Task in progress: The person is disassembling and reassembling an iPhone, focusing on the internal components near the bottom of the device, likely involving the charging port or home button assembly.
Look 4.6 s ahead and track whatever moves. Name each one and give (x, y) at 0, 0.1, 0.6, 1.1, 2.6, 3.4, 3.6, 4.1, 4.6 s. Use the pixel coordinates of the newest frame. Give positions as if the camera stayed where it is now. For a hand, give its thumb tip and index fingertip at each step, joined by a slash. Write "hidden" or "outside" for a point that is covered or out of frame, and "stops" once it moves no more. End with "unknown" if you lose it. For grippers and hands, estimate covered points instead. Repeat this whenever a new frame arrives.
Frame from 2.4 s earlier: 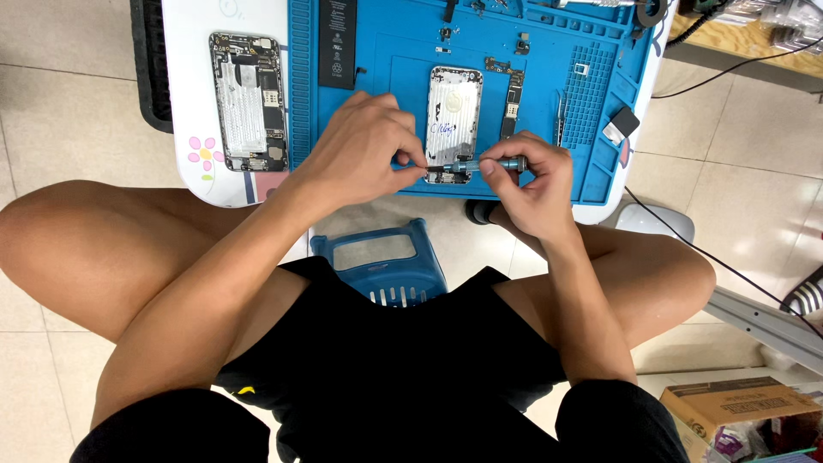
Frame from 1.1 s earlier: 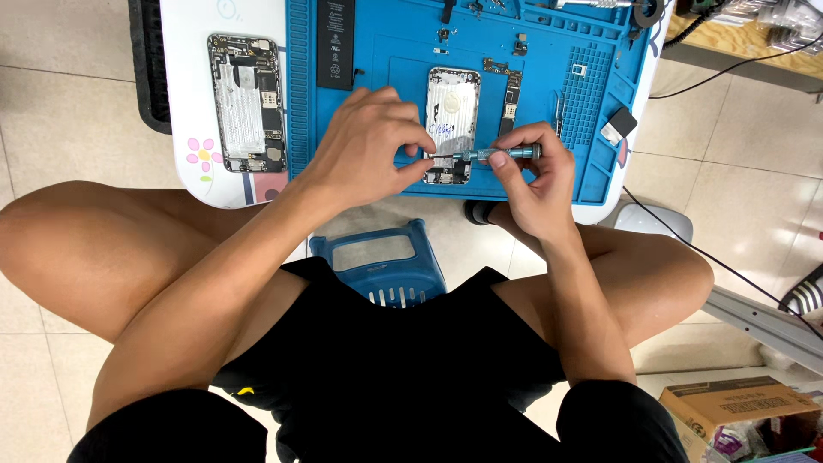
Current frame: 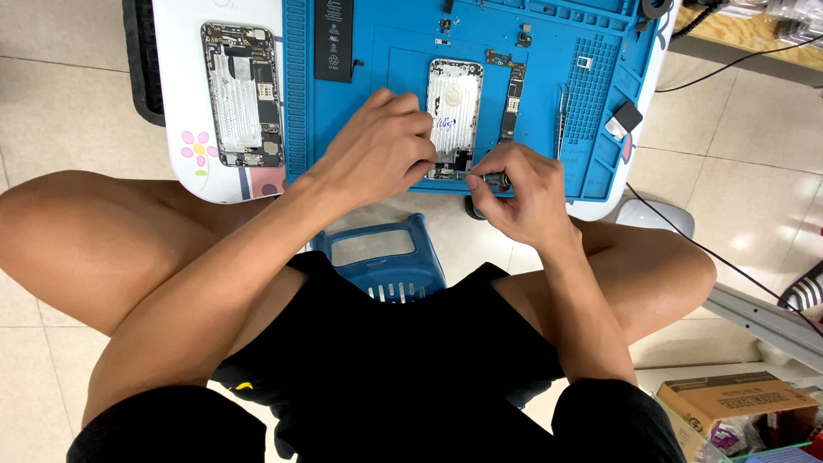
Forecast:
blue precision screwdriver: (489, 177) (489, 178) (488, 178) (488, 177) (464, 185) (461, 177) stops
left hand: (449, 157)/(414, 164) (450, 155)/(414, 164) (450, 161)/(413, 166) (437, 162)/(432, 163) (434, 160)/(425, 162) (432, 157)/(420, 163) stops
right hand: (468, 171)/(476, 173) (467, 170)/(476, 173) (466, 170)/(476, 175) (470, 172)/(479, 175) (440, 182)/(466, 182) (435, 172)/(468, 175) (436, 170)/(431, 166) (471, 187)/(452, 179) (434, 172)/(487, 182)

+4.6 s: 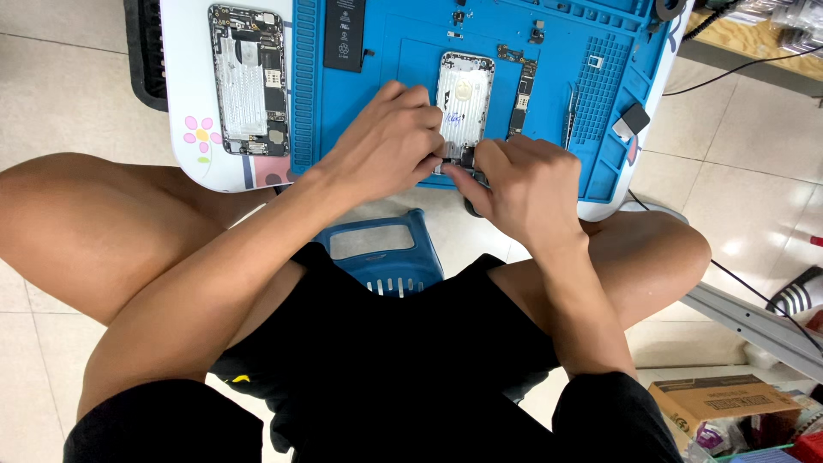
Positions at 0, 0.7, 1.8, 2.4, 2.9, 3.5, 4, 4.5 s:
left hand: (441, 151)/(424, 157) (439, 150)/(432, 158) (443, 155)/(437, 156) (447, 156)/(422, 155) (450, 175)/(420, 155) (446, 178)/(423, 153) stops
right hand: (444, 168)/(497, 179) (479, 181)/(467, 179) (453, 176)/(482, 168) (473, 173)/(479, 167) (458, 180)/(473, 173) (450, 175)/(453, 181) (465, 171)/(471, 166) (454, 176)/(454, 176)

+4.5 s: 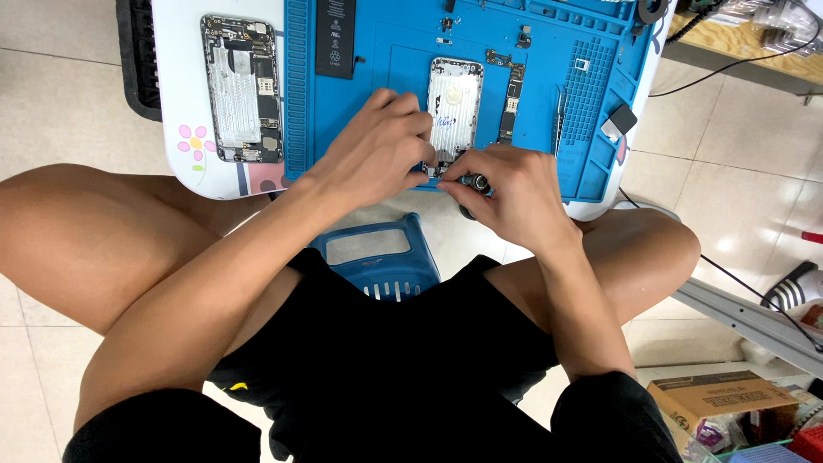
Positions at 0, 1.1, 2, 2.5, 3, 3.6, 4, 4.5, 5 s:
blue precision screwdriver: (467, 180) (465, 173) (452, 174) (472, 173) (489, 128) (466, 142) (464, 139) (467, 137) (511, 134)
left hand: (438, 183)/(418, 157) (431, 183)/(418, 159) (443, 178)/(414, 163) (415, 179)/(425, 147) (394, 168)/(402, 132) (397, 176)/(399, 136) (398, 176)/(399, 137) (398, 177)/(400, 137) (448, 156)/(457, 144)
right hand: (447, 178)/(447, 178) (449, 186)/(448, 174) (435, 168)/(459, 174) (453, 151)/(485, 182) (483, 128)/(491, 124) (456, 146)/(462, 136) (455, 142)/(463, 135) (459, 139)/(463, 133) (523, 134)/(515, 124)

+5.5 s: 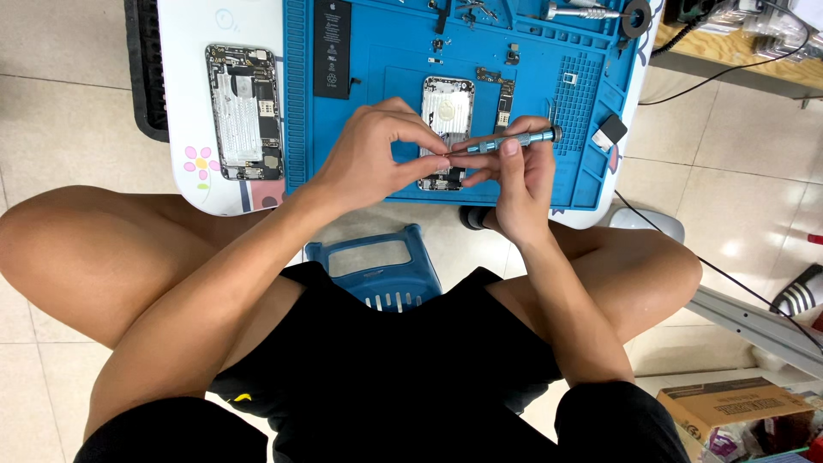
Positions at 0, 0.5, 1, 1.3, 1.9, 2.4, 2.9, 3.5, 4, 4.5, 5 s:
blue precision screwdriver: (504, 141) (505, 143) (508, 145) (509, 147) (507, 149) (505, 161) (505, 156) (473, 172) (465, 179) (462, 179) (458, 180)
left hand: (443, 159)/(449, 155) (446, 158)/(450, 158) (447, 156)/(452, 155) (447, 158)/(451, 155) (446, 158)/(451, 158) (443, 160)/(448, 162) (446, 169)/(448, 157) (429, 167)/(432, 159) stops
right hand: (514, 143)/(508, 133) (512, 143)/(509, 133) (515, 146)/(513, 136) (518, 146)/(515, 136) (515, 148)/(513, 138) (499, 162)/(511, 149) (503, 154)/(508, 145) (466, 171)/(472, 164) (451, 184)/(459, 167) (448, 184)/(460, 170) (444, 185)/(457, 169)

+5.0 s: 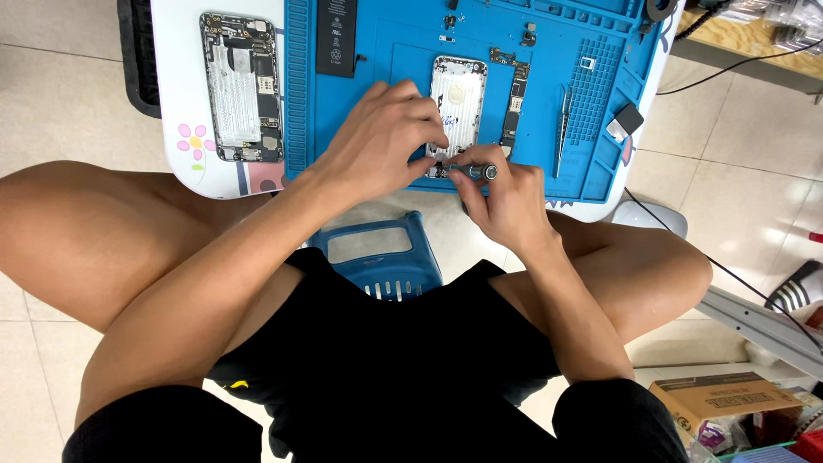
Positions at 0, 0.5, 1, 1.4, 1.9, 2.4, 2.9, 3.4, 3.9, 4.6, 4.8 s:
left hand: (435, 160)/(442, 146) (434, 160)/(442, 145) (436, 159)/(443, 146) (439, 156)/(439, 146) (443, 164)/(444, 153) (461, 180)/(456, 173) (478, 176)/(460, 169) (478, 174)/(464, 165) (479, 182)/(472, 162) (477, 168)/(482, 148) (471, 177)/(485, 146)
right hand: (453, 175)/(467, 158) (445, 175)/(466, 170) (443, 170)/(465, 171) (462, 169)/(447, 164) (453, 166)/(470, 164) (469, 176)/(467, 168) (460, 169)/(469, 169) (461, 165)/(468, 163) (464, 162)/(473, 159) stops

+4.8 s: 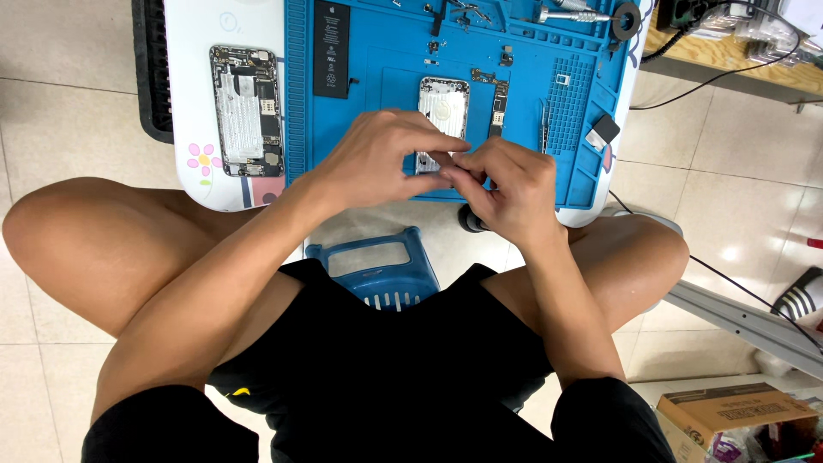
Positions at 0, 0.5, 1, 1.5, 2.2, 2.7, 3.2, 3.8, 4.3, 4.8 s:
left hand: (455, 181)/(466, 152) (449, 179)/(466, 153) (449, 174)/(471, 148) (448, 169)/(466, 143) (449, 176)/(471, 139) (450, 172)/(471, 139) (453, 174)/(470, 137) (457, 172)/(472, 127) stops

